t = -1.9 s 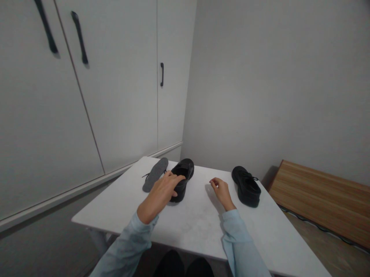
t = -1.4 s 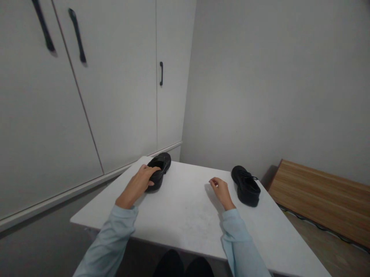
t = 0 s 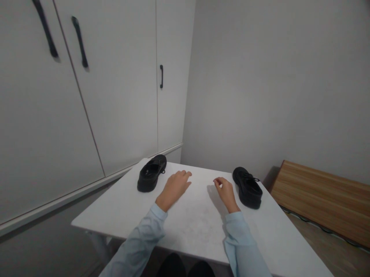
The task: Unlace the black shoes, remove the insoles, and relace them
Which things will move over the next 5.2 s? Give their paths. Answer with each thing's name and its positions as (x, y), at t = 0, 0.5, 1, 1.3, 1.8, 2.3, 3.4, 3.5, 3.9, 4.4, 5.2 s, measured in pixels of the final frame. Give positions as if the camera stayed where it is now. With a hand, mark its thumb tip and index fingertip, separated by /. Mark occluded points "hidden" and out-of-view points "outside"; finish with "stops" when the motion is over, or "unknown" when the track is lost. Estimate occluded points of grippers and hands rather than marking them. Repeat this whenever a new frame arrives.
black leather shoe: (247, 189) (247, 189) (247, 185) (247, 185) (244, 184) (228, 176) (203, 192) (203, 192) (202, 193) (201, 196) (200, 197)
black shoelace: (249, 178) (249, 178) (249, 178) (249, 178) (247, 175) (233, 168) (206, 177) (206, 177) (205, 179) (204, 181) (203, 182)
left hand: (189, 183)/(191, 177) (194, 193)/(198, 192) (191, 192)/(194, 192) (190, 192)/(194, 192) (191, 192)/(195, 193) (191, 191)/(195, 191) (194, 186)/(199, 179) (195, 185)/(199, 178) (196, 186)/(200, 179) (196, 185)/(198, 184) (199, 187)/(201, 177)
right hand: (215, 180)/(213, 183) (233, 175)/(231, 176) (244, 183)/(248, 180) (249, 187)/(248, 184) (243, 183)/(244, 180) (225, 175)/(225, 176) (197, 191)/(199, 195) (196, 193)/(198, 196) (199, 195)/(192, 191) (202, 193)/(194, 196) (205, 185)/(205, 184)

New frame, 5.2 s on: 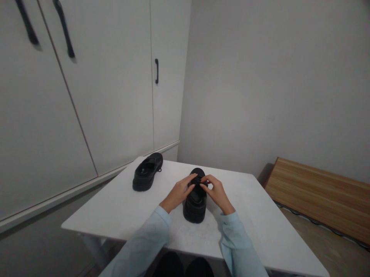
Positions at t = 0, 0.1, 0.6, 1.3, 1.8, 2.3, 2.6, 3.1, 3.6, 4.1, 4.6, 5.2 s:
left hand: (195, 185)/(198, 176) (195, 186)/(199, 177) (197, 187)/(199, 181) (199, 186)/(199, 182) (199, 186)/(199, 182) (199, 185)/(198, 182) (197, 183)/(198, 182) (196, 180)/(196, 180) (181, 168)/(181, 170) (192, 178)/(194, 173) (197, 185)/(200, 179) (198, 186)/(199, 181)
right hand: (201, 184)/(201, 183) (202, 182)/(201, 183) (204, 179)/(202, 181) (213, 174)/(209, 176) (220, 173)/(217, 177) (224, 173)/(223, 177) (223, 175)/(221, 178) (209, 177)/(208, 178) (203, 186)/(199, 181) (202, 186)/(199, 184) (201, 185)/(200, 183) (203, 188)/(200, 184)

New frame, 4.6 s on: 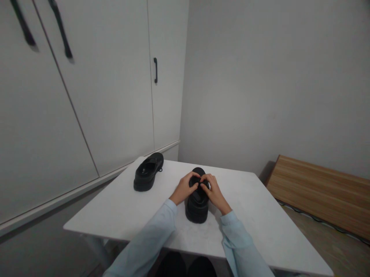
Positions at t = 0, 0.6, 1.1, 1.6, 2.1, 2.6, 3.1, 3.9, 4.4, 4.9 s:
left hand: (198, 184)/(200, 178) (198, 185)/(200, 180) (199, 185)/(201, 181) (200, 185)/(201, 182) (197, 185)/(199, 182) (196, 184)/(197, 182) (195, 186)/(197, 184) (182, 168)/(183, 169) (189, 172)/(193, 173) (199, 187)/(200, 174)
right hand: (202, 184)/(201, 183) (204, 187)/(201, 183) (202, 185)/(201, 185) (201, 183)/(202, 183) (204, 181)/(204, 181) (206, 181)/(204, 181) (219, 174)/(221, 173) (219, 181)/(226, 168) (207, 177)/(207, 178) (202, 180)/(204, 181)

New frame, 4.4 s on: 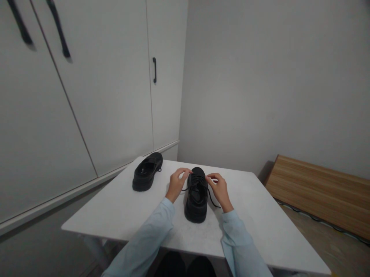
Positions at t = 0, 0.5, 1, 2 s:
left hand: (188, 171)/(192, 173) (198, 187)/(200, 174) (197, 189)/(202, 179) (195, 190)/(202, 180)

